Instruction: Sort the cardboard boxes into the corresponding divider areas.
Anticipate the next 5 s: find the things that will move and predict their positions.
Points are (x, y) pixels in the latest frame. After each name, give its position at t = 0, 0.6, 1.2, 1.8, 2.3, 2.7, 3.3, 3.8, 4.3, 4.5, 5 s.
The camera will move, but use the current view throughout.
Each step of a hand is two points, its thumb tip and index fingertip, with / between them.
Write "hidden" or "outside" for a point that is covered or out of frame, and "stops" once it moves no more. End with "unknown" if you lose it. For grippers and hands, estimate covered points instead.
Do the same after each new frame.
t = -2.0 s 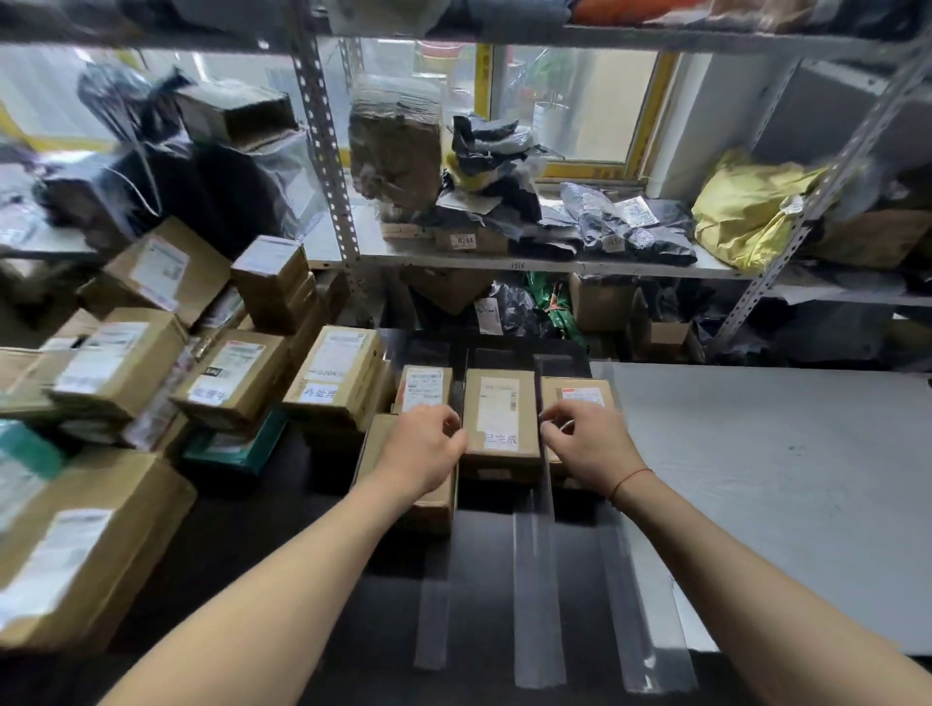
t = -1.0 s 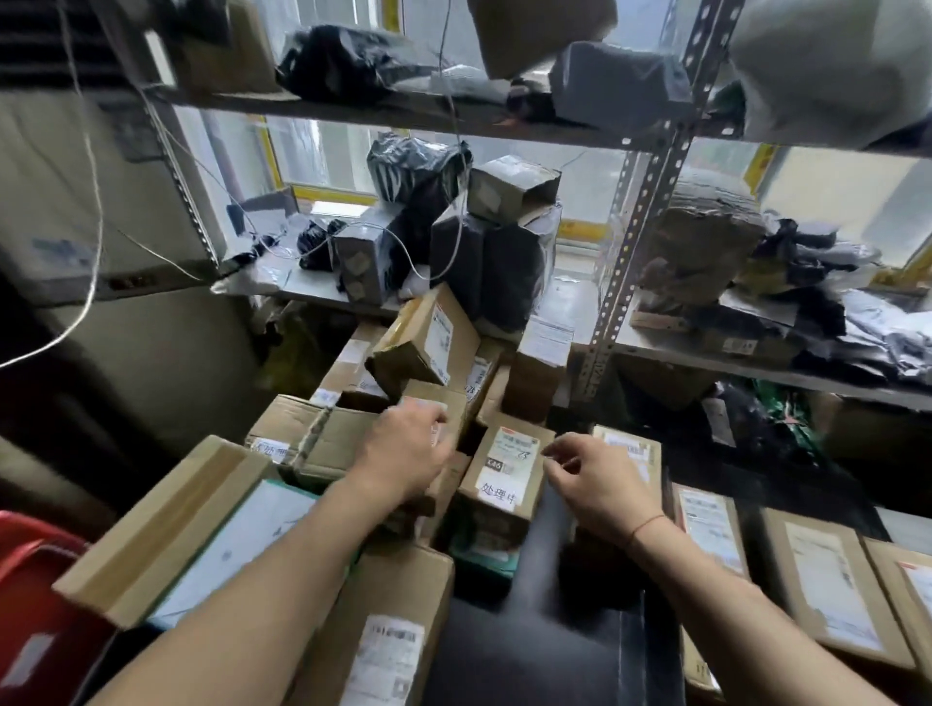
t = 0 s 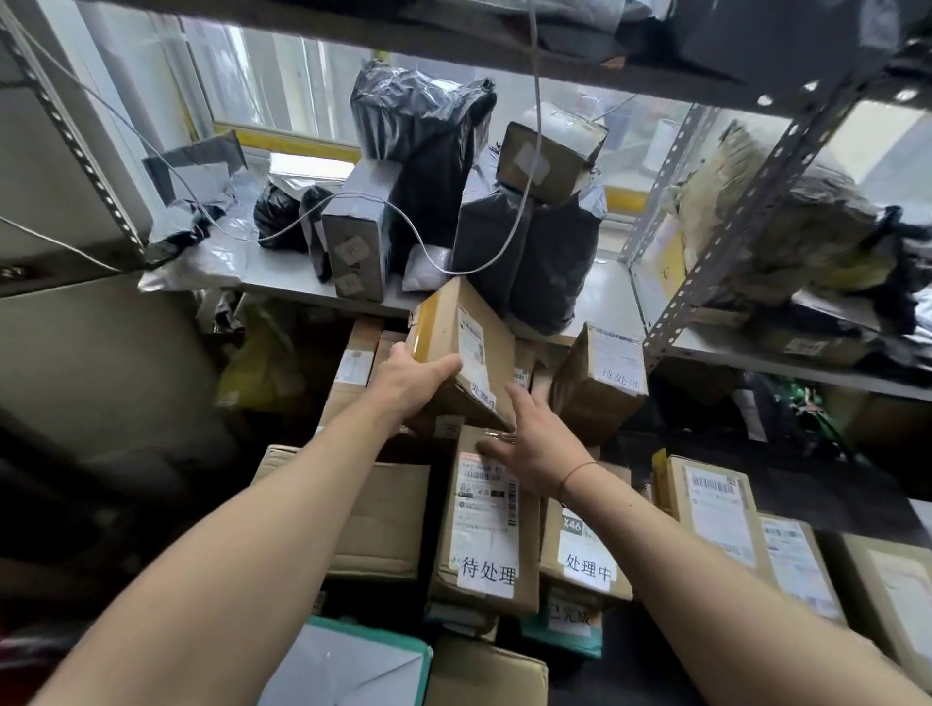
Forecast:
large wide cardboard box: (465, 351) (400, 342) (471, 394) (642, 471) (832, 508) (907, 528) (869, 601) (849, 619) (845, 626) (840, 626) (860, 630)
left hand: (462, 358)/(416, 353) (340, 330)/(357, 351) (384, 426)/(417, 446) (702, 624)/(721, 628) outside outside outside outside/(886, 676) outside/(894, 691) outside/(887, 687) outside/(885, 677)
right hand: (476, 439)/(503, 377) (465, 355)/(458, 369) (545, 453)/(549, 429) (871, 621)/(829, 564) outside outside outside outside outside outside outside

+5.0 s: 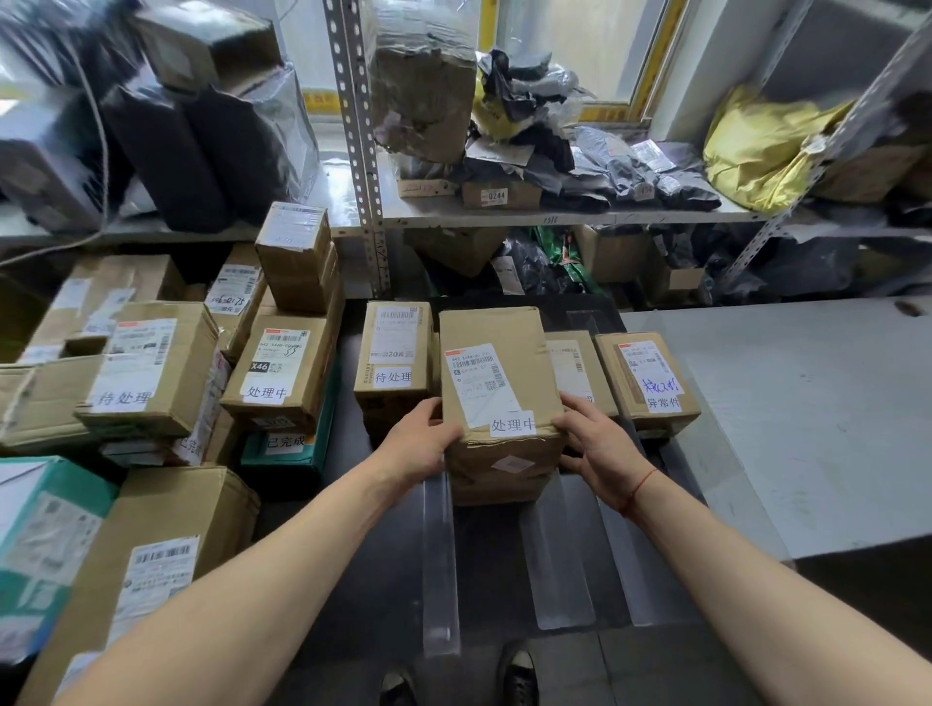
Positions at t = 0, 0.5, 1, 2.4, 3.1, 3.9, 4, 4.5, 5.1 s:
small cardboard box with shipping label: (150, 367) (150, 367) (150, 367) (153, 366) (120, 342) (34, 358) (48, 370) (255, 424) (377, 319)
left hand: (468, 425)/(453, 397) (441, 416)/(440, 405) (292, 436)/(292, 425) (139, 323)/(78, 296) (64, 284)/(77, 306) outside outside (179, 453)/(187, 394) (341, 318)/(342, 289)
right hand: (553, 419)/(542, 395) (551, 400)/(557, 379) (381, 415)/(380, 411) (83, 342)/(126, 294) (77, 322)/(105, 268) (9, 379)/(36, 337) (26, 395)/(63, 351) (286, 447)/(288, 406) (400, 345)/(387, 308)

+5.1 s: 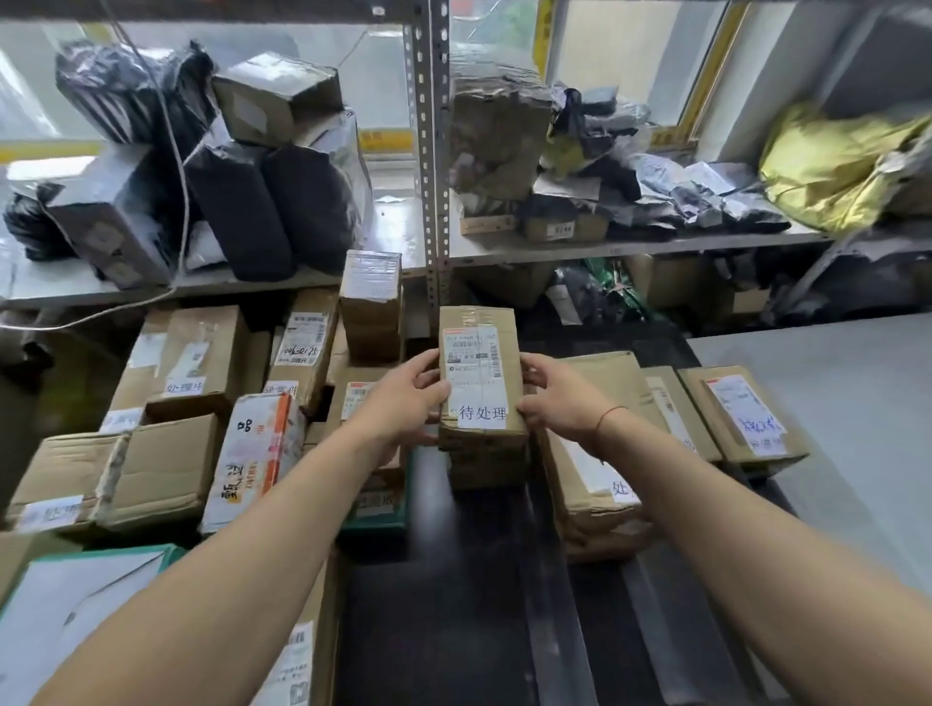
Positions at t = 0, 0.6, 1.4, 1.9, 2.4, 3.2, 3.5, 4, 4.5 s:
teal, white and blue box: (73, 611) (73, 611) (73, 611) (73, 611) (73, 611) (99, 638) (98, 575) (114, 520) (192, 515)
left hand: (456, 382)/(448, 347) (465, 384)/(452, 355) (407, 437)/(410, 428) (249, 540)/(263, 523) outside outside/(20, 678) outside (9, 668)/outside outside/(32, 587)
right hand: (517, 407)/(499, 366) (519, 387)/(516, 363) (505, 427)/(502, 401) (349, 531)/(347, 498) (118, 629)/(148, 584) (80, 594)/(112, 546) (30, 563)/(162, 486) (35, 587)/(86, 537) (246, 541)/(207, 548)

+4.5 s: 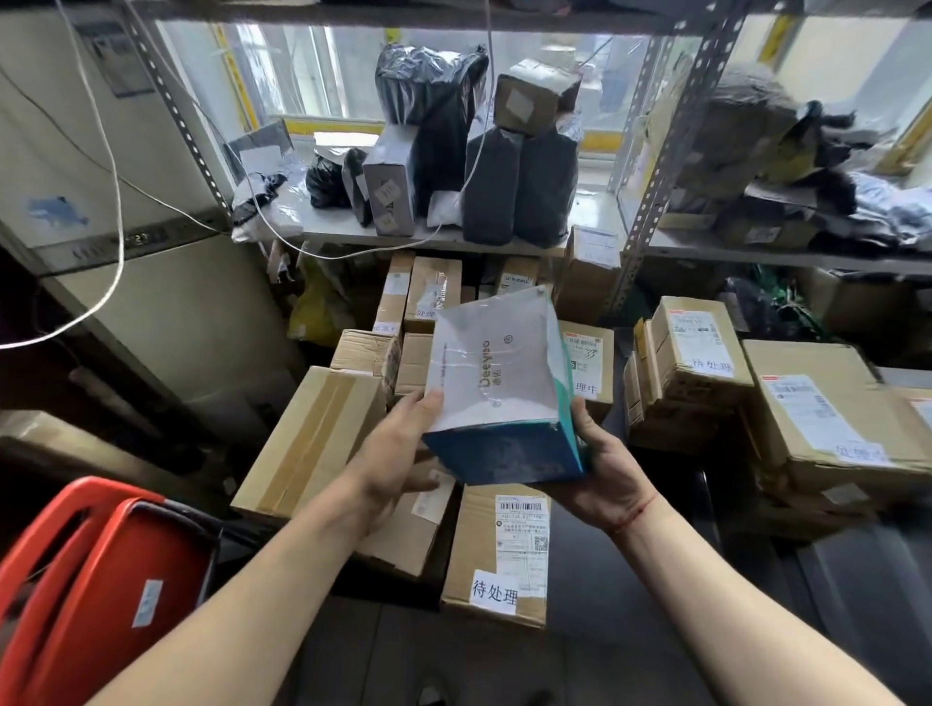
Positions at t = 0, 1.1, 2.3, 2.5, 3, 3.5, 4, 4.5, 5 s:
teal, white and blue box: (504, 384) (496, 398) (687, 487) (693, 483) stops
left hand: (438, 384)/(452, 389) (438, 394)/(461, 394) (670, 503)/(665, 481) (677, 499)/(680, 479) (676, 491)/(663, 465) (680, 488)/(657, 466) (626, 488)/(612, 468) (483, 485)/(475, 462) (467, 508)/(464, 472)
right hand: (566, 401)/(524, 405) (524, 389)/(525, 386) (744, 519)/(731, 492) (756, 516)/(750, 474) (735, 512)/(737, 473) (741, 514)/(743, 476) (732, 500)/(732, 471) (577, 483)/(577, 462) (526, 517)/(549, 473)

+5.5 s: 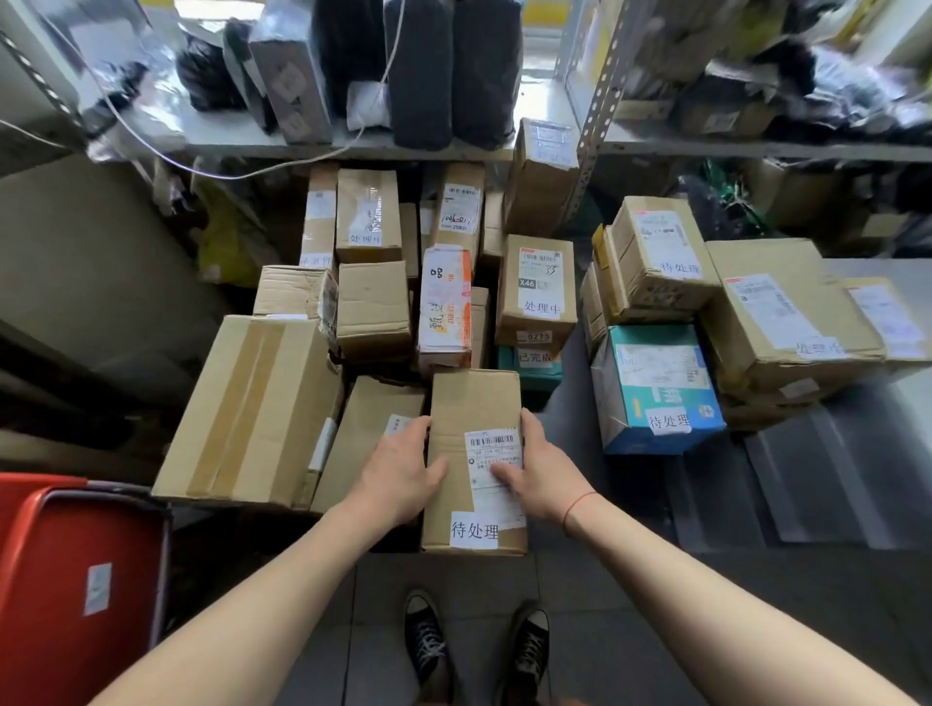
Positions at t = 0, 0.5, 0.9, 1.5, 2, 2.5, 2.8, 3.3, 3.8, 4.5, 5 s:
white and orange box: (446, 304) (446, 304) (444, 288) (441, 280) (451, 287) (532, 315) (626, 333) (845, 314) outside (845, 284) (823, 285)
left hand: (446, 454)/(437, 425) (480, 351)/(420, 328) (472, 333)/(420, 327) (436, 328)/(421, 325) (416, 309)/(401, 280) (508, 334)/(511, 294) (629, 365)/(619, 321) (863, 369)/(879, 305) outside (905, 242)/(909, 259) (878, 242)/(881, 256)
right hand: (494, 463)/(517, 404) (496, 416)/(516, 363) (500, 403)/(520, 356) (469, 314)/(486, 281) (490, 334)/(489, 306) (580, 358)/(573, 323) (702, 391)/(691, 346) outside outside (914, 318)/(892, 284) (890, 315)/(869, 282)

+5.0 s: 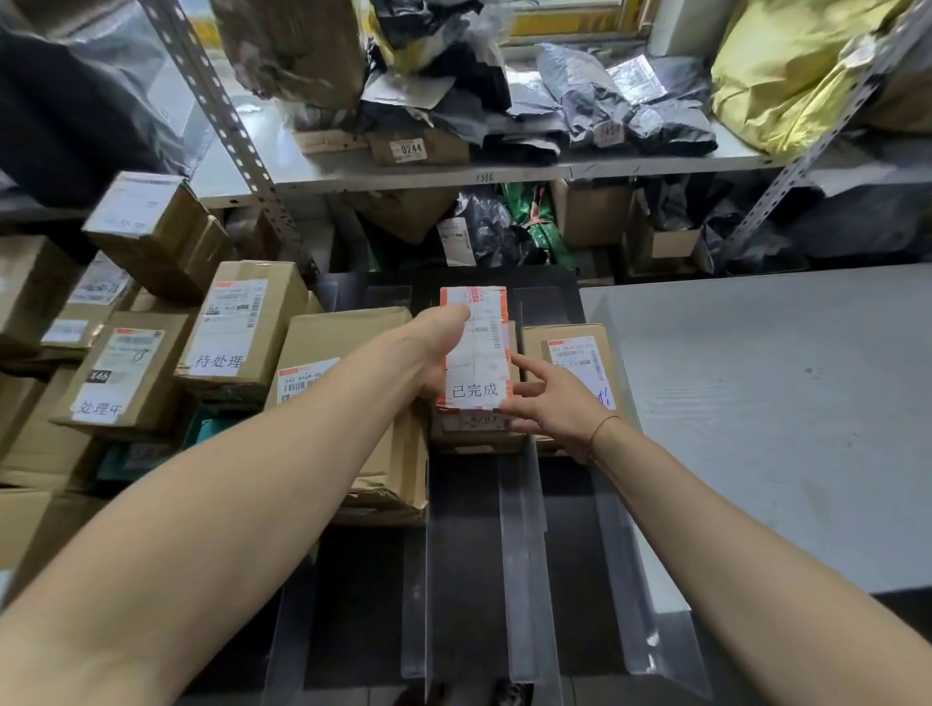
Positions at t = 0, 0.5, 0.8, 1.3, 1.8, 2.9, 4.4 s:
left hand: (470, 313)/(488, 327) (464, 340)/(468, 338) (371, 407)/(379, 387) outside outside outside outside
right hand: (491, 404)/(501, 353) (509, 383)/(511, 359) (468, 404)/(459, 382) (129, 564)/(136, 519) outside outside outside

